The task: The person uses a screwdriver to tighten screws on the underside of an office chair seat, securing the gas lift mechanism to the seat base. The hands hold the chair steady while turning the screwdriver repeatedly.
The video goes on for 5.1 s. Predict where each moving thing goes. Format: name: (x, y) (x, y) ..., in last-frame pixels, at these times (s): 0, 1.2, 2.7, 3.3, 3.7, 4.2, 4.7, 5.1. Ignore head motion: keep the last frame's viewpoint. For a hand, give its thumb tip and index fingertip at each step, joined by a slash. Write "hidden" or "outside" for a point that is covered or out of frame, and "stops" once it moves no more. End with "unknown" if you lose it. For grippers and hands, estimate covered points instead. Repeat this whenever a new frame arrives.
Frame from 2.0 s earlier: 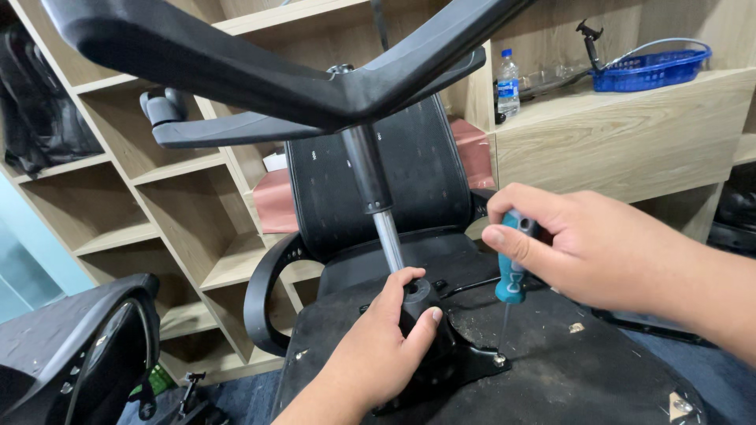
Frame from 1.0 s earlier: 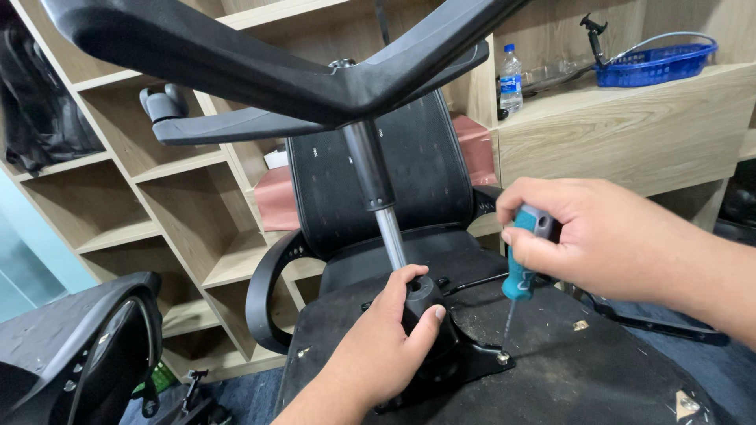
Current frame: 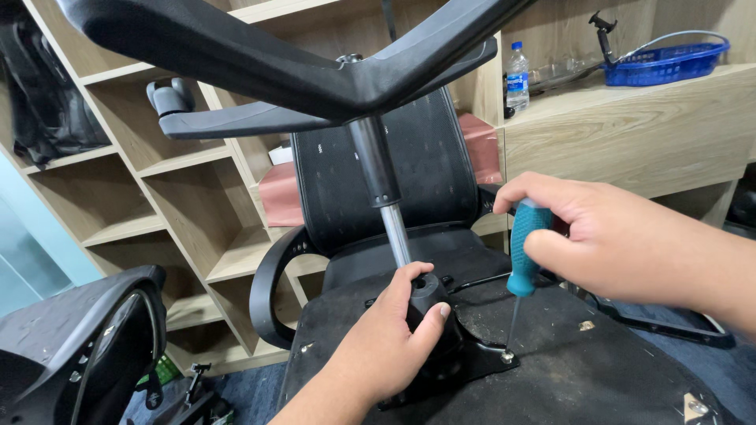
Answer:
teal and gray screwdriver: (523, 270) (520, 270) (523, 270) (504, 269) (516, 259) (512, 270) (513, 262) (515, 263)
right hand: (529, 241)/(510, 225) (518, 236)/(509, 222) (507, 230)/(514, 219) (472, 233)/(491, 213) (521, 222)/(506, 192) (486, 237)/(502, 222) (519, 220)/(491, 193) (483, 225)/(494, 196)

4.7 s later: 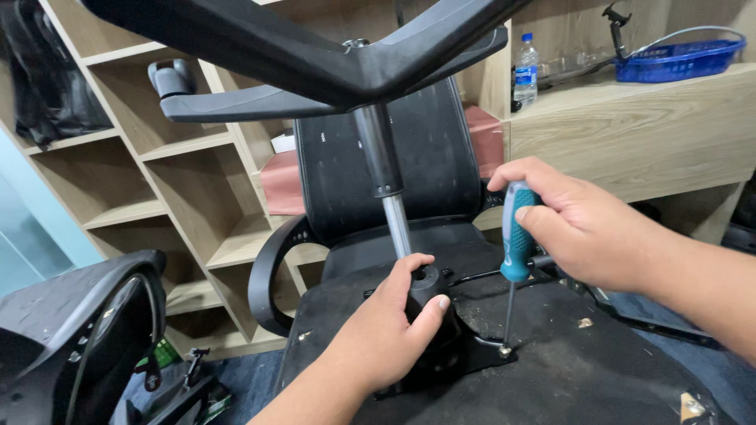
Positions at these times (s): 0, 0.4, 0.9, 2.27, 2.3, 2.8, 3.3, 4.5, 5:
right hand: (523, 215)/(496, 187) (487, 218)/(499, 190) (513, 221)/(492, 208) (513, 220)/(508, 207) (514, 219)/(504, 204) (490, 217)/(489, 192) (518, 211)/(495, 195) (527, 214)/(504, 196) (512, 222)/(513, 209)

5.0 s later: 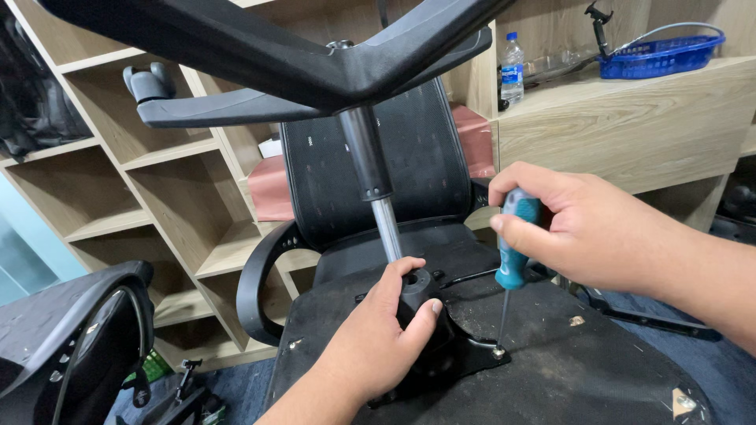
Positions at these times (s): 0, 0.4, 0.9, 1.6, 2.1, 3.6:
right hand: (498, 226)/(499, 212) (488, 225)/(503, 213) (508, 223)/(475, 194) (490, 224)/(494, 214) (505, 224)/(474, 211) (508, 185)/(529, 211)

